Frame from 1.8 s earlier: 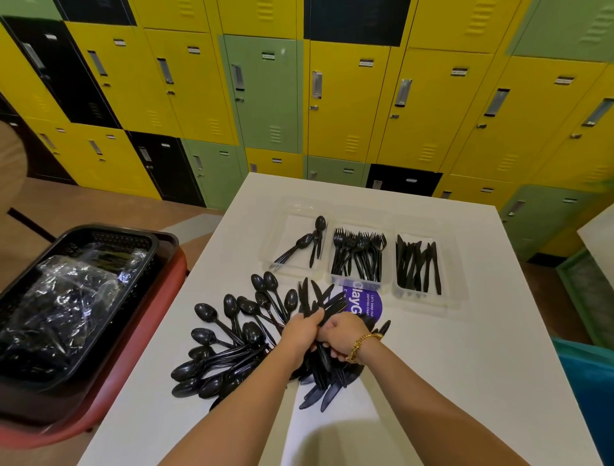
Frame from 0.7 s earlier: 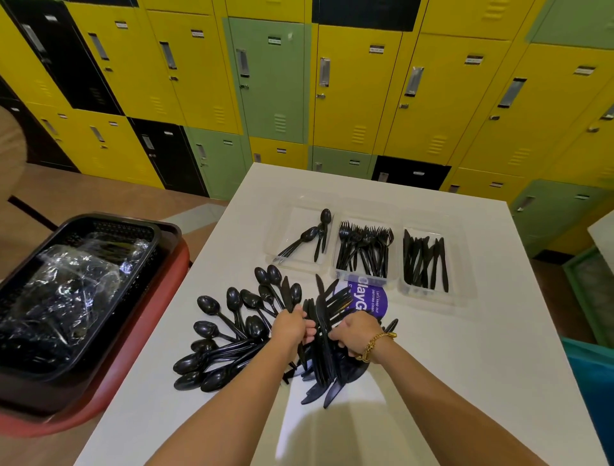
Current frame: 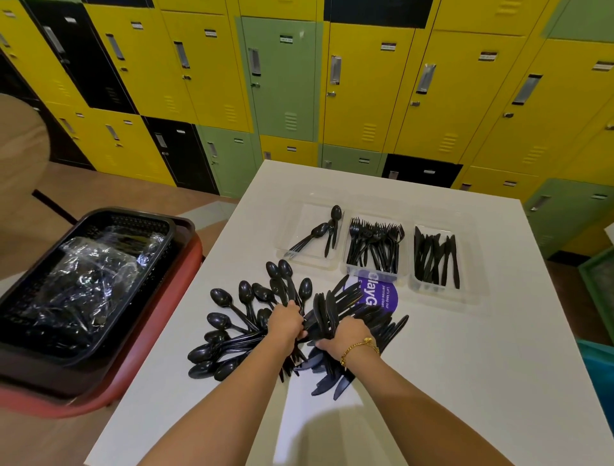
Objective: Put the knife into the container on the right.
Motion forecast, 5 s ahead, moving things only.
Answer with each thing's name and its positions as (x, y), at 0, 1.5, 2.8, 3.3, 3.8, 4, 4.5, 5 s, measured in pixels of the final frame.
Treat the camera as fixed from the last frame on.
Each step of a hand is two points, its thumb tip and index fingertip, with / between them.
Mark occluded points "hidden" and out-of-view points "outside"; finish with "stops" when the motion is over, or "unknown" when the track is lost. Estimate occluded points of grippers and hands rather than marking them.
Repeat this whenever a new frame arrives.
bunch of black plastic knives: (309, 315) (335, 297) (450, 245) (440, 253) (441, 254) (441, 254) hidden hidden
left hand: (290, 303)/(299, 310) (331, 294)/(342, 299) (413, 228)/(418, 236) (400, 235)/(401, 240) (375, 272)/(378, 276) (363, 312)/(364, 319) (352, 357)/(352, 337) (353, 343)/(346, 333)
right hand: (317, 339)/(336, 337) (339, 301)/(342, 315) (446, 246)/(447, 257) (436, 263)/(449, 260) (402, 291)/(411, 295) (388, 332)/(393, 324) (393, 352)/(381, 339) (373, 352)/(355, 334)

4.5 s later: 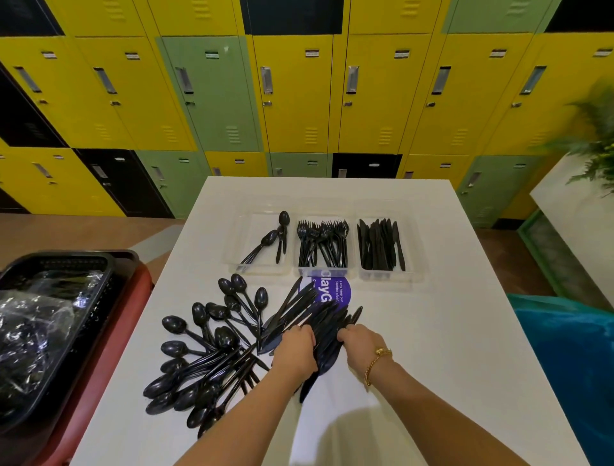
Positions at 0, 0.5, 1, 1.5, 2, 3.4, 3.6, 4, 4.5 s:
bunch of black plastic knives: (328, 344) (324, 350) (327, 359) (337, 365) (344, 363) (351, 251) (350, 233) (343, 242) (329, 256)
black plastic knife: hidden hidden hidden (331, 391) (331, 402) (357, 363) stops
left hand: (312, 357)/(311, 336) (312, 343)/(304, 334) (295, 337)/(295, 334) (298, 340)/(298, 339) (298, 342)/(298, 342) (292, 267)/(323, 280) (303, 261)/(342, 269) (324, 232)/(340, 246) (330, 225)/(345, 244)
right hand: (350, 343)/(339, 333) (331, 347)/(313, 334) (335, 350)/(321, 340) (343, 358)/(328, 345) (350, 360)/(339, 351) (330, 238)/(334, 251) (333, 208)/(338, 226) (322, 227)/(326, 250) (320, 258)/(315, 250)

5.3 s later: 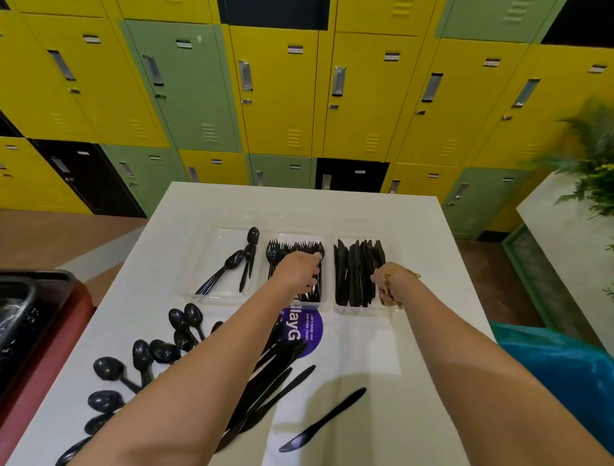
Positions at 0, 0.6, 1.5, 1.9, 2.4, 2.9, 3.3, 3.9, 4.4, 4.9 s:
black plastic knife: (324, 420) (324, 420) (310, 432) hidden hidden hidden hidden hidden hidden hidden
bunch of black plastic knives: (269, 386) (269, 386) (268, 382) (273, 393) (276, 403) (288, 407) (300, 355) (294, 269) (332, 267) (358, 260)
left hand: (318, 253)/(322, 262) (310, 270)/(313, 274) (247, 392)/(248, 375) (273, 421)/(264, 380) (264, 416)/(270, 390) (276, 418)/(277, 402) (242, 317)/(245, 320) (257, 293)/(289, 286) (273, 278)/(282, 284) (283, 251)/(291, 253)
right hand: (375, 278)/(378, 279) (376, 286)/(374, 292) (327, 415)/(320, 411) (286, 410)/(267, 365) (292, 393)/(285, 391) (291, 403)/(288, 389) (304, 366)/(294, 358) (256, 282)/(254, 281) (312, 275)/(319, 287) (346, 277)/(346, 280)

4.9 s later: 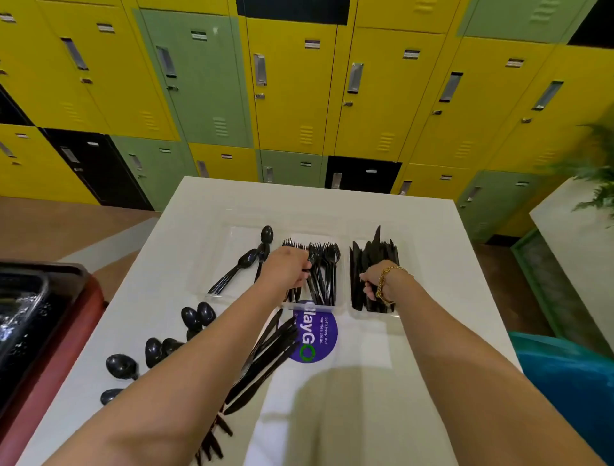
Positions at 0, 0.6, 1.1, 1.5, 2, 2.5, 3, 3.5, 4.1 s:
bunch of black plastic knives: (265, 359) (265, 359) (249, 373) (259, 375) (279, 385) (291, 385) (299, 342) (321, 305) (350, 259)
left hand: (302, 253)/(311, 256) (293, 257)/(300, 260) (241, 316)/(246, 319) (235, 336)/(240, 343) (242, 341)/(249, 347) (248, 343)/(254, 348) (267, 295)/(273, 298) (277, 265)/(288, 267) (300, 262)/(330, 275)
right hand: (362, 281)/(363, 284) (362, 277)/(367, 287) (279, 359)/(260, 333) (279, 357)/(267, 340) (300, 367)/(285, 352) (310, 381)/(298, 362) (295, 343)/(293, 353) (298, 286)/(305, 311) (329, 233)/(333, 265)

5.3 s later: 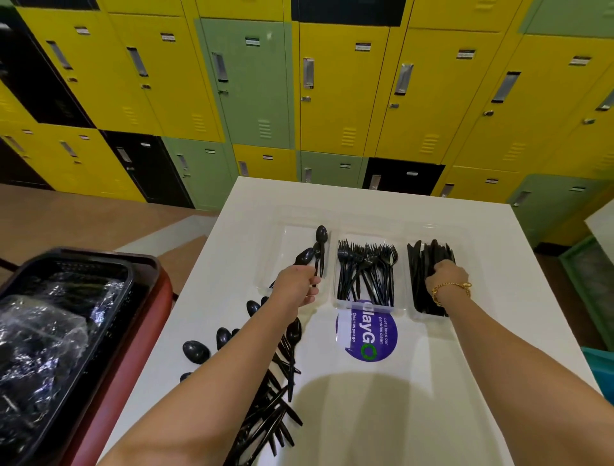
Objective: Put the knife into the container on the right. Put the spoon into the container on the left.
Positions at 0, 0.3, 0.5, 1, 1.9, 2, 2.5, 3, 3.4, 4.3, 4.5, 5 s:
bunch of black plastic spoons: (288, 331) (288, 331) (288, 331) (264, 346) (258, 336) (258, 336) (264, 329) (276, 339) (276, 339) (289, 249) (286, 254) (285, 259)
left hand: (309, 271)/(316, 271) (304, 275)/(311, 275) (281, 285)/(288, 286) (229, 338)/(236, 344) (228, 329)/(229, 327) (228, 328)/(229, 324) (226, 335)/(226, 338) (237, 325)/(246, 327) (245, 296)/(257, 297) (242, 254)/(233, 259) (234, 260)/(226, 262) (240, 264)/(246, 267)
right hand: (436, 281)/(436, 278) (421, 277)/(410, 272) (345, 303)/(342, 300) (289, 361)/(303, 361) (261, 355)/(291, 316) (262, 352)/(289, 311) (271, 340)/(290, 318) (293, 348)/(296, 337) (279, 338)/(291, 335) (286, 254)/(283, 254) (282, 258)/(278, 258) (280, 262)/(280, 271)

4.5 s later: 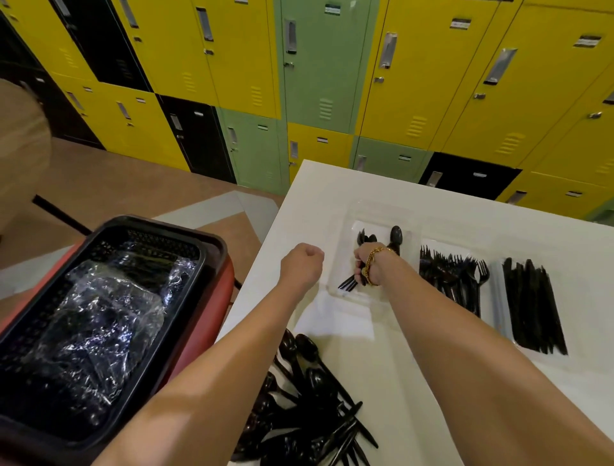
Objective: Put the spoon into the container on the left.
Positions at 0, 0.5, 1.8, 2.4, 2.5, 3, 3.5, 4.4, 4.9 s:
bunch of black plastic spoons: hidden hidden outside outside outside (332, 460) (369, 397) (422, 286) (382, 254)
left hand: (314, 257)/(311, 259) (321, 262)/(327, 266) (290, 333)/(298, 337) (292, 361)/(295, 351) (293, 366)/(298, 359) (305, 371)/(311, 364) (358, 341)/(370, 347) (354, 281)/(397, 307) (325, 248)/(334, 255)
right hand: (358, 259)/(358, 260) (362, 264)/(362, 275) outside/(318, 395) outside/(332, 437) (351, 463)/(338, 437) (358, 460)/(355, 434) (386, 414)/(388, 399) (402, 269)/(398, 293) (375, 258)/(374, 261)

